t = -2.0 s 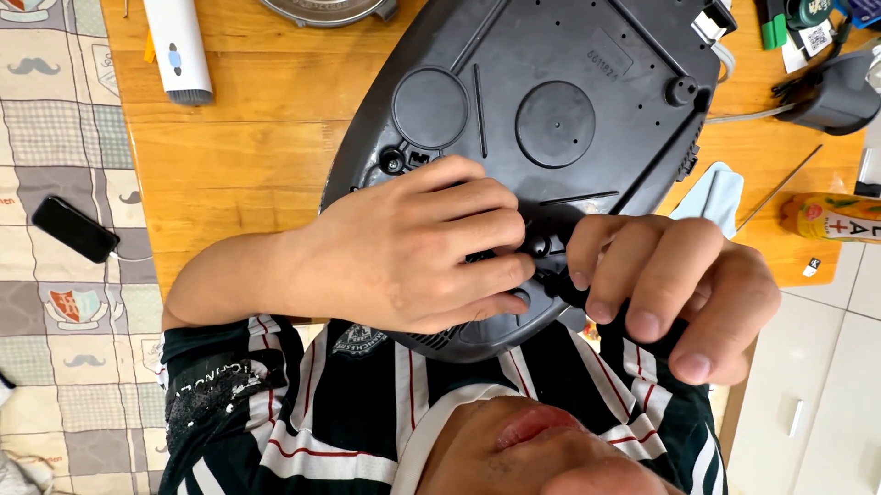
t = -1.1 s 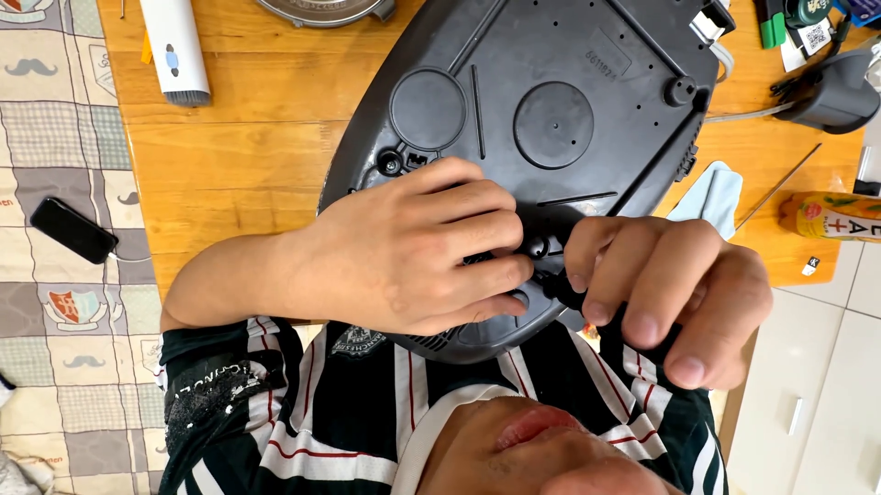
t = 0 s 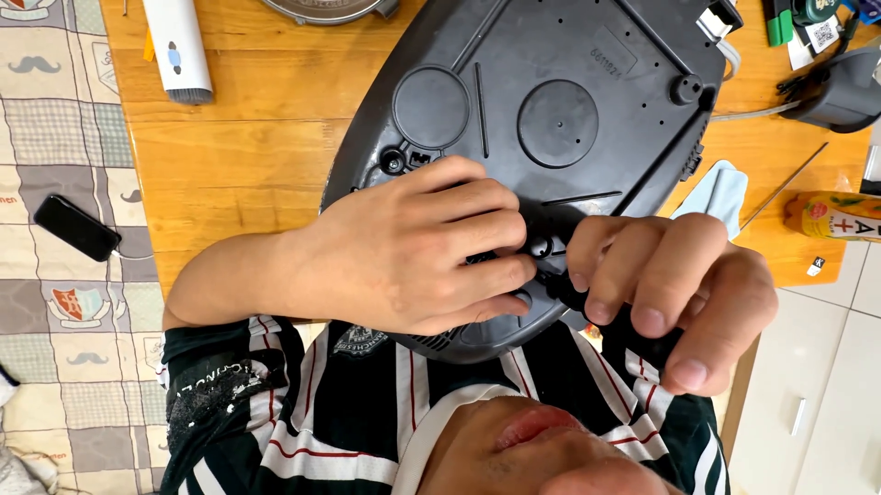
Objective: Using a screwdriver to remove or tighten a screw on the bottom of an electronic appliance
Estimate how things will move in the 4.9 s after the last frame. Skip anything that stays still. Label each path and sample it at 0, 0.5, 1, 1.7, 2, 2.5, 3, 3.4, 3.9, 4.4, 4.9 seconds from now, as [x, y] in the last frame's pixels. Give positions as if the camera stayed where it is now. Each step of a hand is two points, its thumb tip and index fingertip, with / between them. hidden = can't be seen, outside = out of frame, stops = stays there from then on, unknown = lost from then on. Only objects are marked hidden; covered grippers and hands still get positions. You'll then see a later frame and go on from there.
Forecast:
right hand: [681, 378]/[685, 379] [679, 378]/[687, 378] [678, 374]/[689, 376] [696, 358]/[685, 375] [695, 362]/[689, 375] [711, 361]/[688, 378] [697, 362]/[687, 375] [712, 356]/[689, 377] [706, 357]/[691, 376] [694, 359]/[687, 373] [698, 356]/[695, 370]

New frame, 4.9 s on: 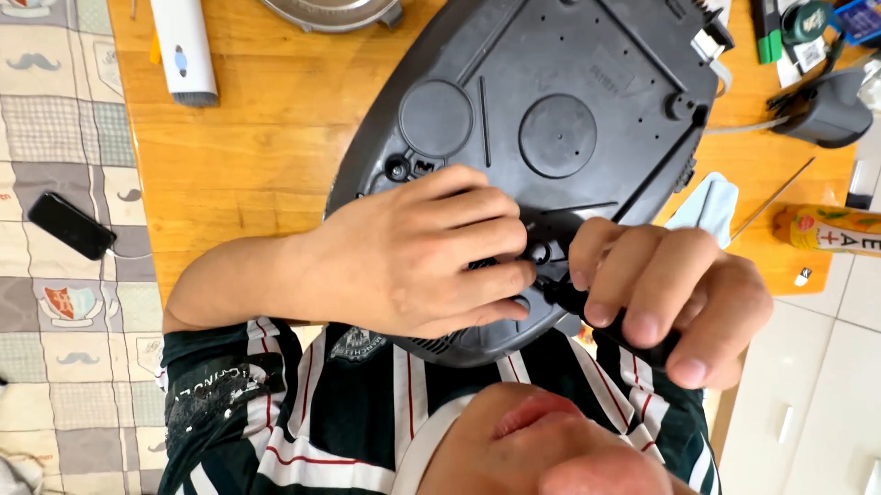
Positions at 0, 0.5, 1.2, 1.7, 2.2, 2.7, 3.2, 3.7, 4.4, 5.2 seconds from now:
right hand: [688, 362]/[686, 375] [674, 380]/[681, 380] [684, 367]/[677, 383] [674, 374]/[672, 381] [686, 384]/[678, 388] [676, 381]/[672, 381] [656, 388]/[680, 382] [643, 387]/[677, 380] [678, 371]/[675, 385] [675, 376]/[671, 381]

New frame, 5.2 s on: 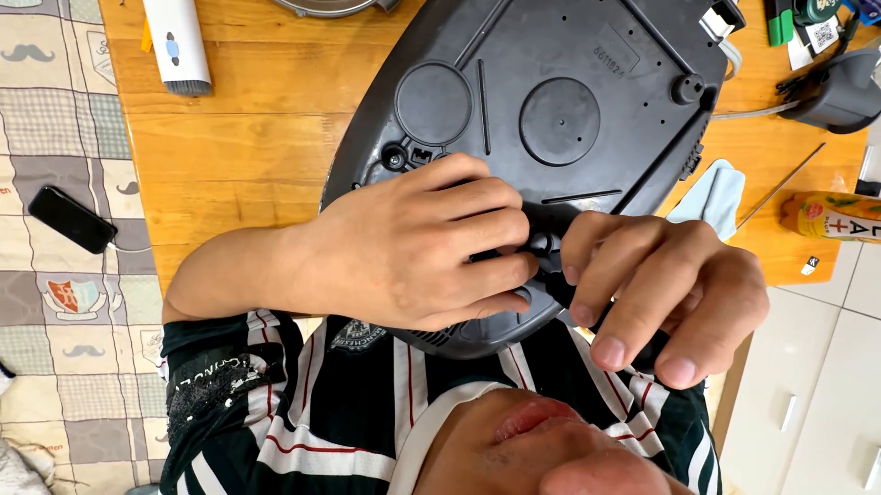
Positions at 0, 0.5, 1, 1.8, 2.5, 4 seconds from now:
right hand: [678, 369]/[673, 375] [676, 366]/[674, 376] [673, 372]/[675, 379] [645, 384]/[677, 378] [684, 369]/[679, 376] [677, 373]/[673, 375]

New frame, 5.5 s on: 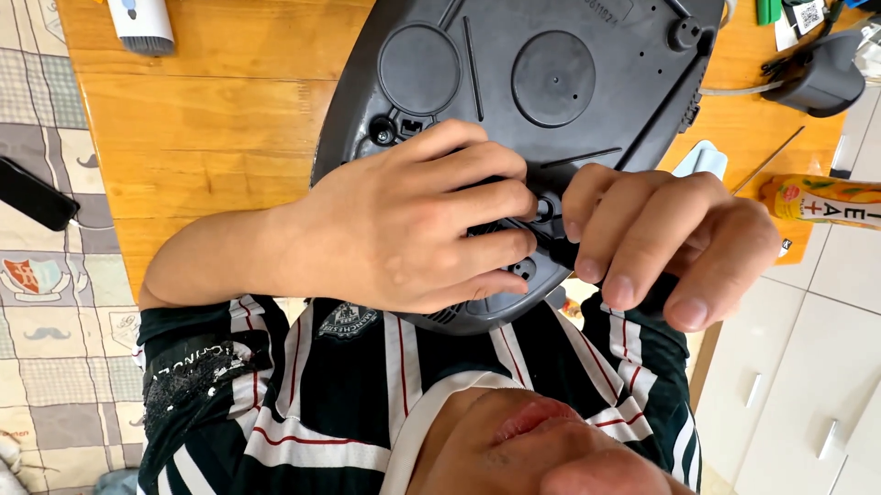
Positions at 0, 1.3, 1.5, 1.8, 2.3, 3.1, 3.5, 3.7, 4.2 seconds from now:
black-handled screwdriver: [608, 272] [626, 269] [626, 273] [624, 277] [631, 279] [631, 276] stops
right hand: [688, 308]/[688, 323] [732, 354]/[700, 331] [762, 335]/[691, 350] [780, 357]/[700, 333] [755, 389]/[710, 339] [765, 347]/[709, 336] [752, 366]/[704, 337] [773, 324]/[712, 333] [752, 344]/[710, 326]

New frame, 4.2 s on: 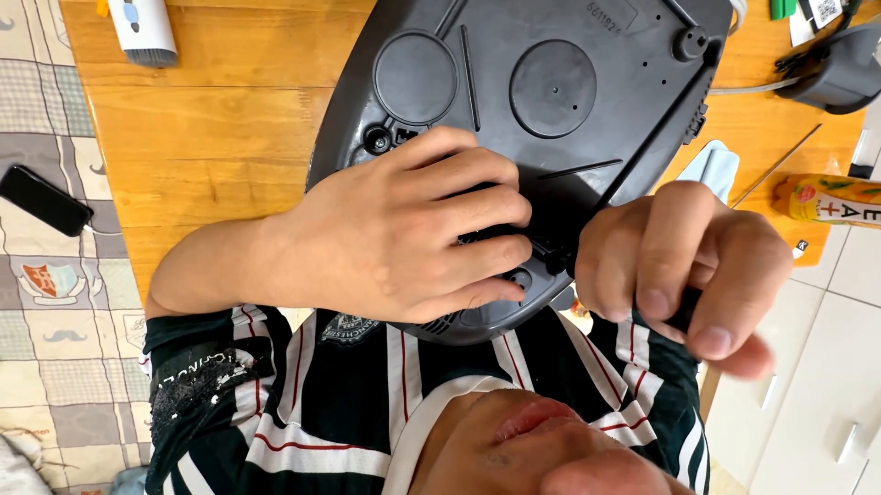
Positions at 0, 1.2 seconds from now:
right hand: [753, 363]/[710, 343] [737, 377]/[692, 356]

